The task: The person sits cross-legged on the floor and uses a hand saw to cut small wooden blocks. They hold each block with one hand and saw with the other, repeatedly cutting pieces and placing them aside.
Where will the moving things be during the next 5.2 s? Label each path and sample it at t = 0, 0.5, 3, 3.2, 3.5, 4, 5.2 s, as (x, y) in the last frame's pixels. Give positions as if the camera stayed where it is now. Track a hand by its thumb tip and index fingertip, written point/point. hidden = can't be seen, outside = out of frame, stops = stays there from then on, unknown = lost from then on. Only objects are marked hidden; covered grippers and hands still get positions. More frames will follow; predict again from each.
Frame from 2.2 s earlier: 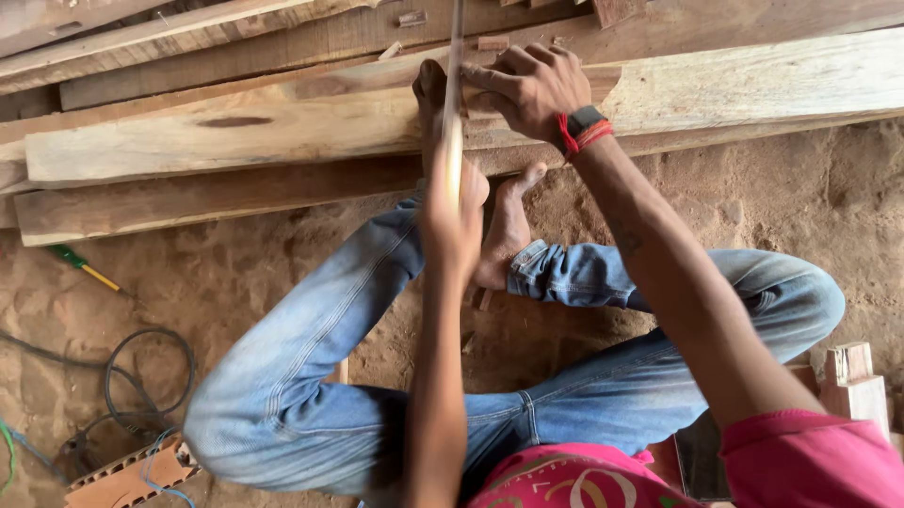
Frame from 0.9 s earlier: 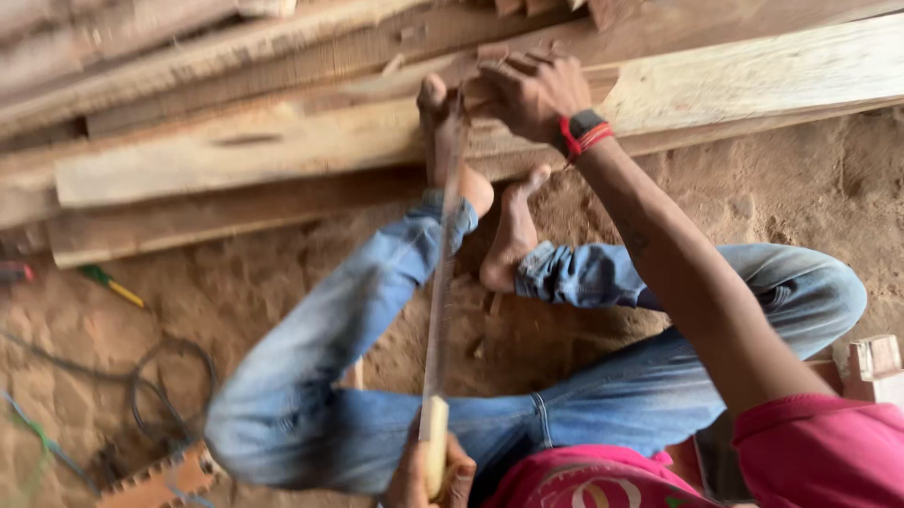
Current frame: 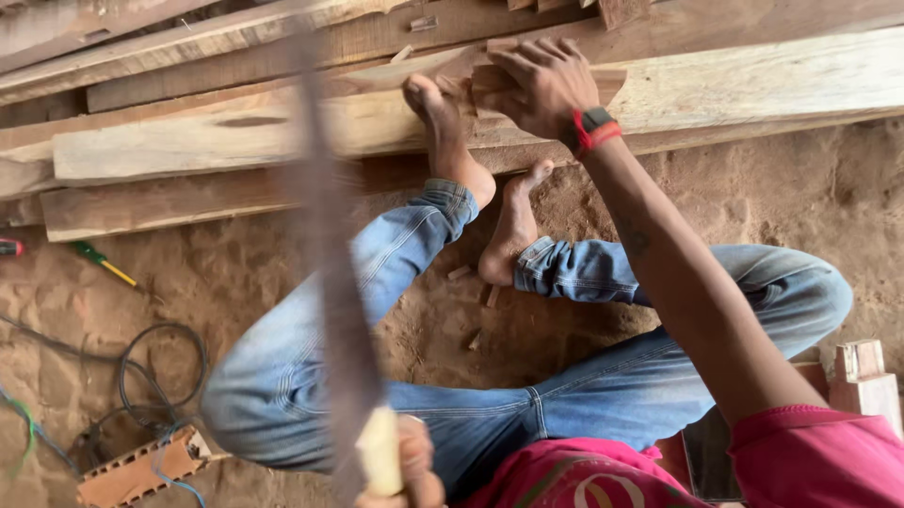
hand saw with pale yellow handle: (336, 282) (381, 235) (346, 240) (359, 229) (373, 239) (396, 234) (425, 232)
reddish-brown notched wooden block: (545, 87) (541, 102) hidden hidden (487, 137) (486, 153) (481, 158)
left hand: (419, 412)/(400, 413) (429, 376)/(402, 375) (408, 351)/(372, 338) (416, 352)/(384, 342) (425, 361)/(398, 356) (439, 358)/(418, 356) (461, 361)/(420, 322)
right hand: (503, 92)/(507, 45) (608, 87)/(596, 90) unknown

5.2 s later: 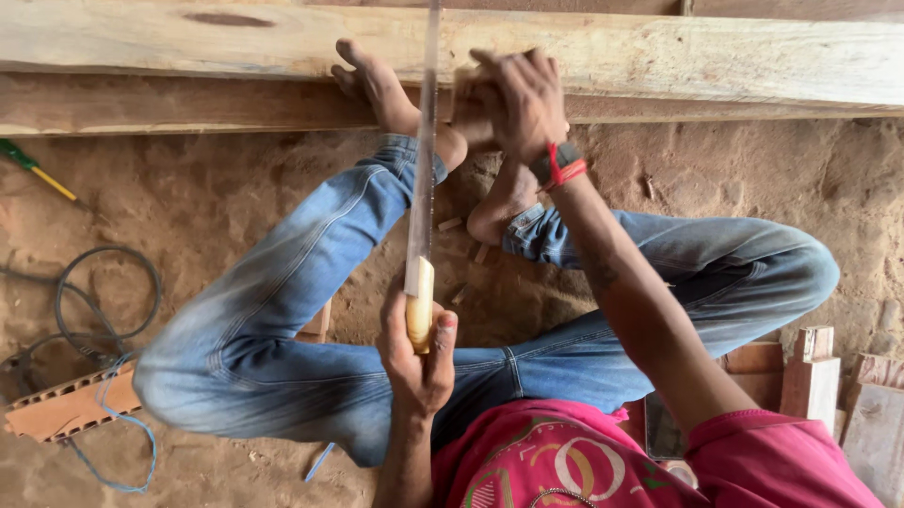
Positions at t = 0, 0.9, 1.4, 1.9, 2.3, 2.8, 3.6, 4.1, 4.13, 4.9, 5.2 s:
hand saw with pale yellow handle: (424, 176) (464, 153) (453, 152) (450, 156) (447, 92) (456, 126) (454, 125) (461, 70) (461, 64) (438, 249) (451, 170)
left hand: (447, 315)/(408, 271) (485, 268)/(453, 224) (476, 256)/(438, 222) (474, 260)/(433, 231) (471, 193)/(431, 160) (477, 224)/(450, 193) (459, 118)/(423, 77) (498, 155)/(403, 83) (498, 154)/(401, 80) (464, 114)/(363, 64) (454, 136)/(394, 83)

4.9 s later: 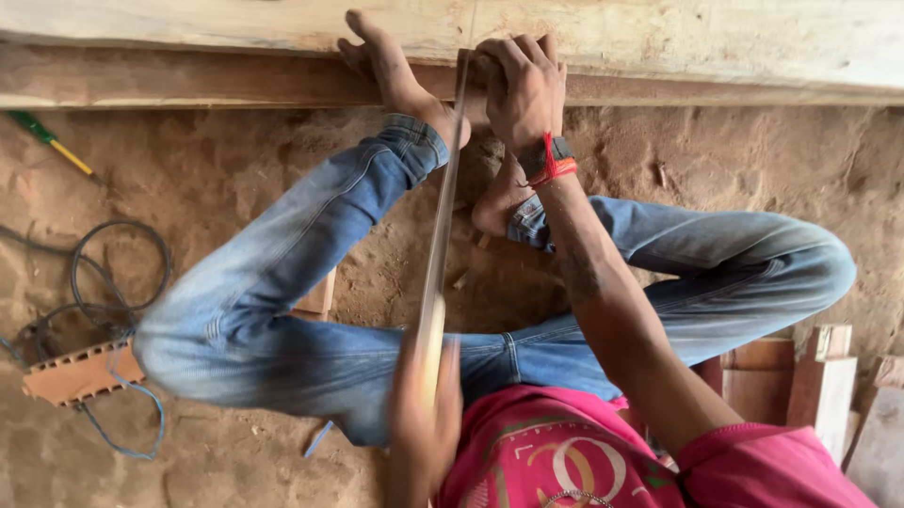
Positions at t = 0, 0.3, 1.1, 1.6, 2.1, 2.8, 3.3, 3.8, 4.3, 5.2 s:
hand saw with pale yellow handle: (442, 233) (456, 152) (460, 102) (463, 63) (456, 162) (466, 121) (453, 255) (448, 153) (457, 98) (451, 268)
left hand: (473, 95)/(371, 42) (460, 117)/(400, 60) (471, 189)/(456, 153) (475, 140)/(456, 105) (485, 111)/(372, 46) (472, 139)/(437, 93) (460, 389)/(441, 363) (465, 250)/(447, 235) (473, 161)/(453, 120) (450, 430)/(427, 418)
right hand: (492, 63)/(485, 51) (487, 58)/(483, 50) (484, 59)/(480, 49) (481, 56)/(479, 49) (484, 55)/(483, 48) (488, 48)/(489, 42) (493, 50)/(501, 40) (480, 80)/(473, 59) (486, 48)/(484, 40) (491, 43)/(493, 38)

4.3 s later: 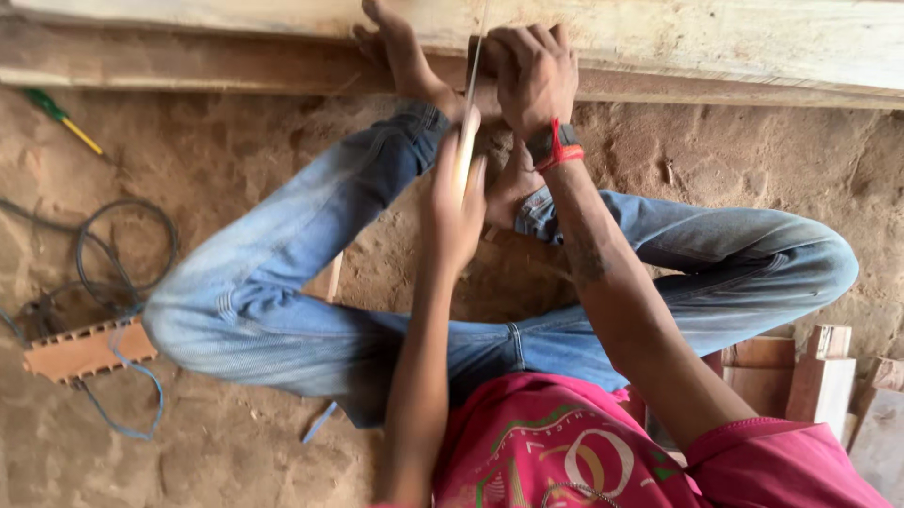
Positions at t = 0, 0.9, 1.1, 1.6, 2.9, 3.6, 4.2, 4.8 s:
hand saw with pale yellow handle: (470, 87) (455, 261) (444, 299) (383, 198) (469, 163) (485, 162) (460, 156) (474, 135)
reddish-brown notched wooden block: (494, 78) (500, 81) (500, 75) (494, 70) (471, 78) (462, 74) (465, 63) (465, 61)
left hand: (484, 151)/(465, 110) (449, 422)/(427, 409) (438, 445)/(413, 427) (395, 355)/(376, 335) (493, 301)/(466, 260) (496, 302)/(474, 268) (470, 294)/(447, 258) (486, 274)/(448, 213)
right hand: (499, 43)/(497, 34) (505, 37)/(506, 32) (511, 25)/(512, 17) (531, 66)/(540, 26) (544, 37)/(527, 50) (509, 33)/(510, 47) (528, 32)/(521, 32) (517, 35)/(513, 39)

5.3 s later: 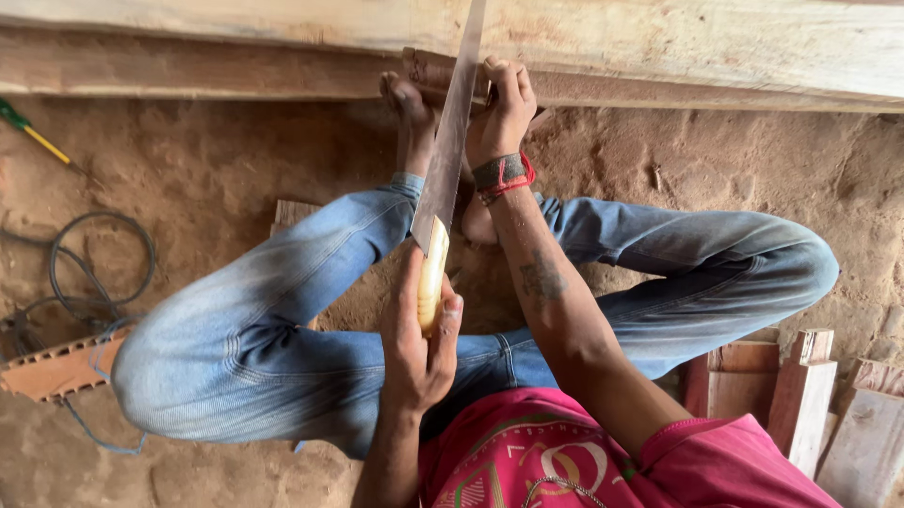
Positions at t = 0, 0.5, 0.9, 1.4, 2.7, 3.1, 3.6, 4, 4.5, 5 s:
hand saw with pale yellow handle: (446, 162) (445, 163) (445, 160) (459, 140) (453, 96) (449, 219) (463, 128) (458, 71) (449, 207) (449, 235)
left hand: (453, 301)/(418, 250) (457, 298)/(418, 255) (462, 292)/(422, 249) (471, 248)/(434, 208) (480, 191)/(436, 152) (463, 379)/(436, 354) (486, 228)/(455, 193) (481, 147)/(443, 107) (465, 342)/(438, 328) (452, 382)/(425, 345)
right hand: (497, 63)/(496, 70) (503, 57)/(501, 62) (512, 59)/(509, 61) (501, 55)/(499, 58) (500, 54)/(502, 70) (515, 52)/(504, 61) (535, 12)/(506, 29) (517, 13)/(497, 27) (538, 29)/(510, 46) (544, 26)/(517, 43)

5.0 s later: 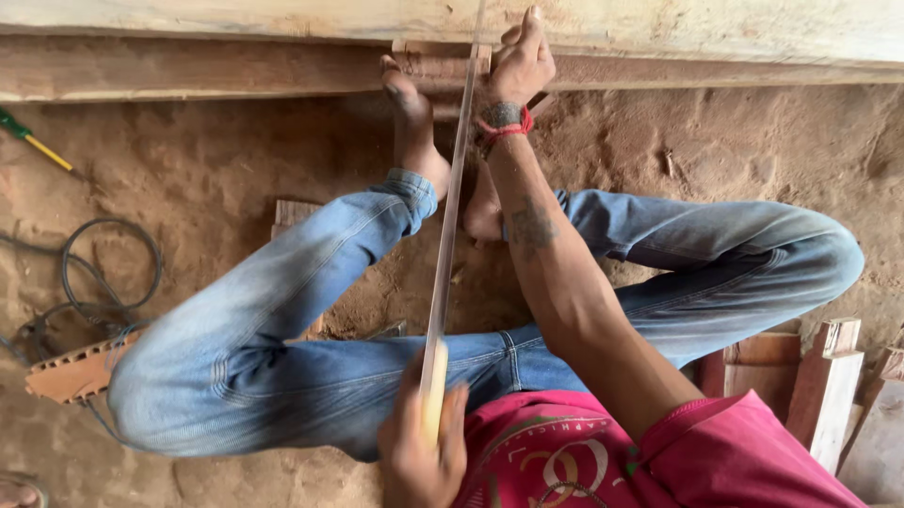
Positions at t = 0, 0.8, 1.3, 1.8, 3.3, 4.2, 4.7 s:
hand saw with pale yellow handle: (449, 233) (453, 156) (436, 251) (442, 242) (471, 82) (456, 214) (461, 75)
reddish-brown notched wooden block: (441, 68) (437, 64) (441, 62) (441, 63) (444, 63) (444, 66) (427, 86)
left hand: (457, 383)/(428, 347) (467, 274)/(455, 253) (442, 416)/(412, 386) (446, 396)/(420, 365) (483, 174)/(473, 143) (425, 105)/(401, 68) (476, 160)/(451, 127)
right hand: (545, 3)/(517, 22) outside/(512, 26) (549, 0)/(519, 21) outside/(519, 24) outside/(526, 21) (556, 6)/(521, 34) (529, 28)/(513, 44)

